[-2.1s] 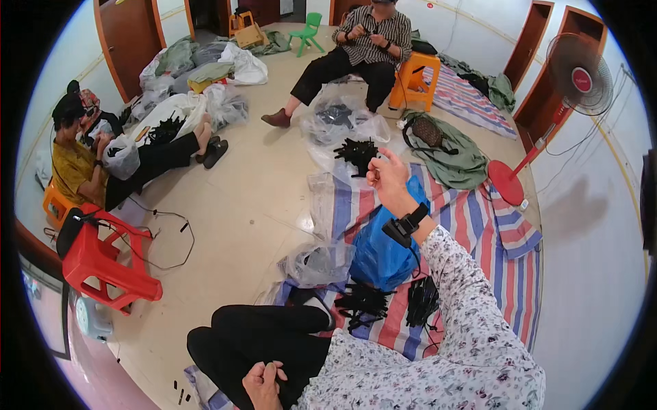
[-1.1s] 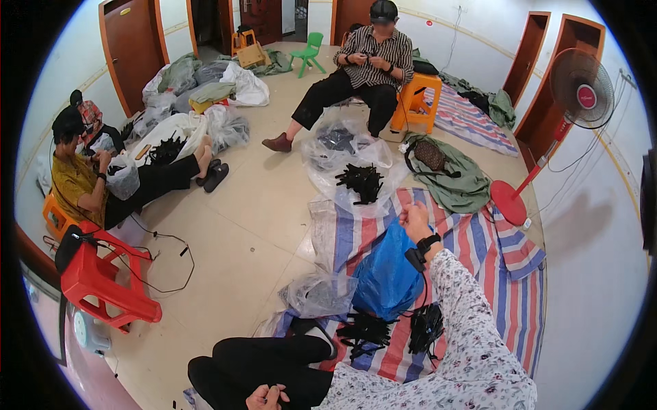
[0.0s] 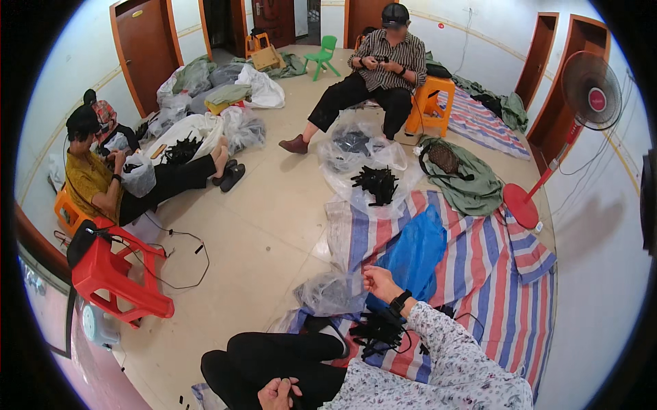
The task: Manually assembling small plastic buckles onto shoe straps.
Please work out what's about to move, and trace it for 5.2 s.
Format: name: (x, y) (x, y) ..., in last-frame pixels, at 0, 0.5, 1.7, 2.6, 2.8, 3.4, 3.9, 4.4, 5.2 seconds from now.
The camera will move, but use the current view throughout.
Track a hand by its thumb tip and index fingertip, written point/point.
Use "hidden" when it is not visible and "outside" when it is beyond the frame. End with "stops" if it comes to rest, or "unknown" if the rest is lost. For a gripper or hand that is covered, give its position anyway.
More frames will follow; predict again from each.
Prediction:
black shoe strap with buckle: (291, 394) (294, 396) (284, 398) (274, 396) (275, 397) (278, 400) (287, 403) (289, 400) (284, 397)
left hand: (288, 380)/(298, 383) (290, 379)/(299, 381) (277, 383)/(288, 385) (259, 377)/(272, 381) (260, 378)/(272, 382) (259, 384)/(274, 388) (270, 384)/(283, 390) stops
right hand: (365, 273)/(364, 267) (389, 239)/(388, 239) (285, 376)/(281, 379) (281, 384)/(283, 386) (281, 383)/(282, 385) (280, 378)/(282, 382) (282, 377)/(283, 381) stops

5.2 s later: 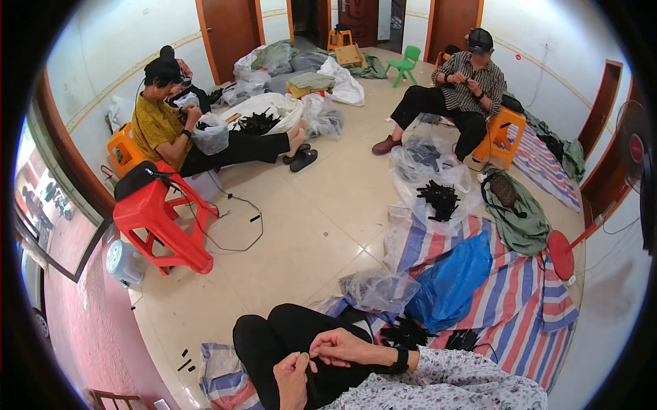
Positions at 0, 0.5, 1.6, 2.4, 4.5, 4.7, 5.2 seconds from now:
black shoe strap with buckle: (311, 373) (309, 373) (312, 366) (320, 365) (300, 341) stops
left hand: (305, 354)/(315, 366) (303, 355)/(314, 361) (305, 360)/(311, 360) (325, 363)/(320, 360) (289, 344)/(304, 349) (294, 345)/(306, 351) (302, 339)/(301, 350)
right hand: (315, 350)/(314, 355) (316, 350)/(313, 354) (316, 347)/(310, 343) (319, 358)/(310, 349) (327, 353)/(315, 345) (326, 358)/(315, 349) (321, 350)/(308, 341)

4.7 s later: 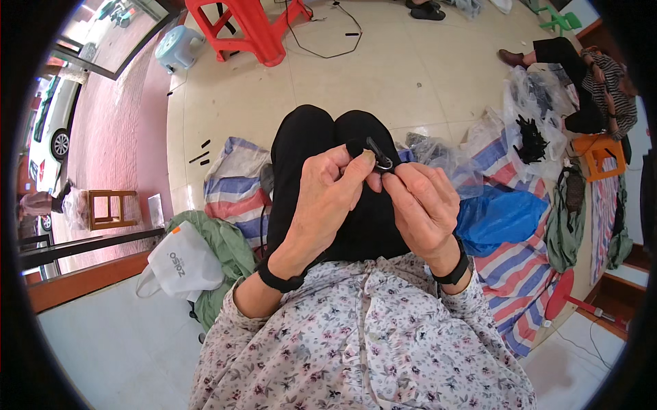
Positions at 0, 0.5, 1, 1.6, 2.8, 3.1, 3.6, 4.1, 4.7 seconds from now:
black shoe strap with buckle: (378, 156) (375, 156) (376, 149) (393, 159) (374, 168) (373, 172) (372, 176) (372, 182) (373, 189)
handful of small dark buckles: hidden hidden hidden (354, 172) (348, 185) (347, 190) (348, 193) (348, 197) (345, 199)
left hand: (368, 157)/(374, 173) (379, 156)/(366, 170) (371, 144)/(369, 170) (389, 170)/(394, 151) (386, 181)/(384, 161) (389, 186)/(382, 165) (391, 190)/(382, 169) (386, 191)/(378, 172) (384, 199)/(379, 182)
right hand: (392, 196)/(393, 176) (397, 181)/(390, 161) (401, 167)/(394, 163) (421, 155)/(407, 153) (409, 171)/(406, 172) (406, 172)/(404, 175) (403, 177)/(401, 179) (401, 180)/(401, 182) (393, 185)/(393, 183)

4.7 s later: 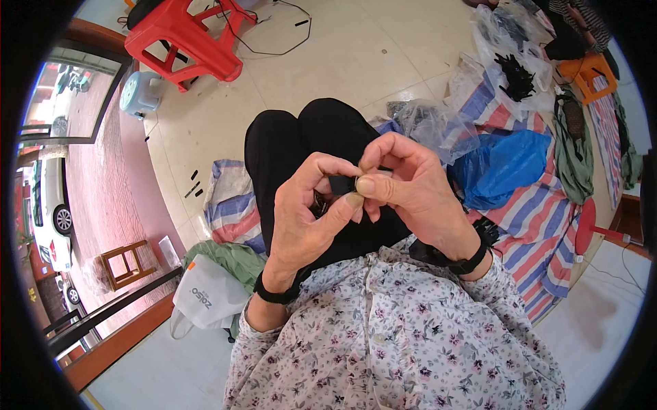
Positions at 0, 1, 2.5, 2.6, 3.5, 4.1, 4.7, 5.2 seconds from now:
black shoe strap with buckle: (345, 184) (341, 177) (345, 159) (345, 159) (356, 184) (354, 176) (359, 177) (420, 174)
handful of small dark buckles: (319, 204) (313, 204) (330, 197) (330, 197) hidden hidden (336, 198) (332, 193)
left hand: (360, 192)/(351, 174) (334, 173)/(344, 162) (364, 182)/(363, 166) (364, 182)/(364, 167) (354, 170)/(366, 180) (351, 167)/(363, 174) (373, 190)/(371, 193) (347, 171)/(355, 165)
right hand: (363, 176)/(366, 171) (357, 181)/(355, 182) (366, 188)/(364, 185) (366, 189)/(364, 185) (372, 203)/(374, 206) (368, 192)/(371, 193) (371, 196)/(370, 203) (429, 191)/(427, 196)

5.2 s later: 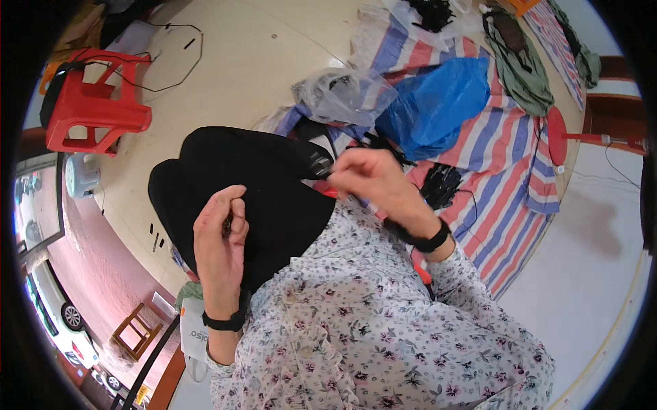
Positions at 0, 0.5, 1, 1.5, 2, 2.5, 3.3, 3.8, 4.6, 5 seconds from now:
handful of small dark buckles: (226, 227) (257, 212) (263, 218) (275, 211) (267, 212) (216, 218) (231, 212) (214, 205) (236, 198) (250, 206)
black shoe strap: hidden hidden hidden (432, 201) (428, 161) (267, 184) (218, 177) (242, 148) (258, 173) (275, 183)
left hand: (230, 200)/(240, 187) (256, 217)/(265, 198) (260, 211)/(265, 195) (273, 203)/(276, 187) (261, 203)/(274, 190) (211, 216)/(226, 210) (223, 203)/(240, 193) (199, 197)/(223, 182) (221, 193)/(243, 193) (233, 198)/(258, 200)
right hand: (334, 179)/(336, 183) (407, 175)/(408, 172) (425, 198)/(426, 190) (436, 199)/(438, 195) (453, 152)/(447, 146) (265, 139)/(256, 152) (236, 181)/(224, 171) (246, 138)/(245, 140) (245, 186)/(240, 182) (255, 194)/(253, 188)

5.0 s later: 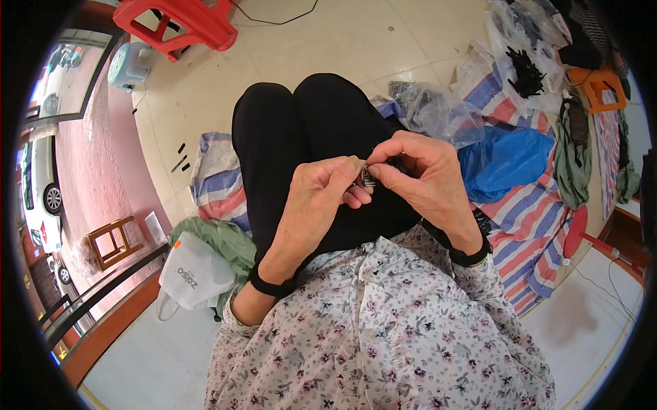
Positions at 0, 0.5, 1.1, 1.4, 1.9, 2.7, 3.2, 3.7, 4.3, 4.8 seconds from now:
handful of small dark buckles: (365, 177) (357, 181) (335, 169) (333, 173) (330, 168) (327, 171) (324, 172) (346, 166) (342, 162) (342, 161)
black shoe strap: (404, 168) (413, 205) (410, 199) (400, 160) (397, 160) (377, 162) (365, 162) (375, 155) (376, 151) (381, 155)
left hand: (355, 161)/(372, 174) (355, 158)/(376, 171) (355, 158)/(358, 159) (358, 166)/(358, 166) (353, 157)/(358, 161) (356, 167)/(358, 167) (350, 158)/(355, 164) (350, 156)/(353, 160) (344, 163)/(349, 160) (342, 152)/(350, 153)
right hand: (378, 168)/(378, 162) (382, 158)/(380, 159) (382, 155)/(377, 155) (379, 164)/(377, 162) (378, 163)/(373, 164) (361, 165)/(360, 166) (363, 166)/(354, 162) (377, 160)/(373, 158) stops

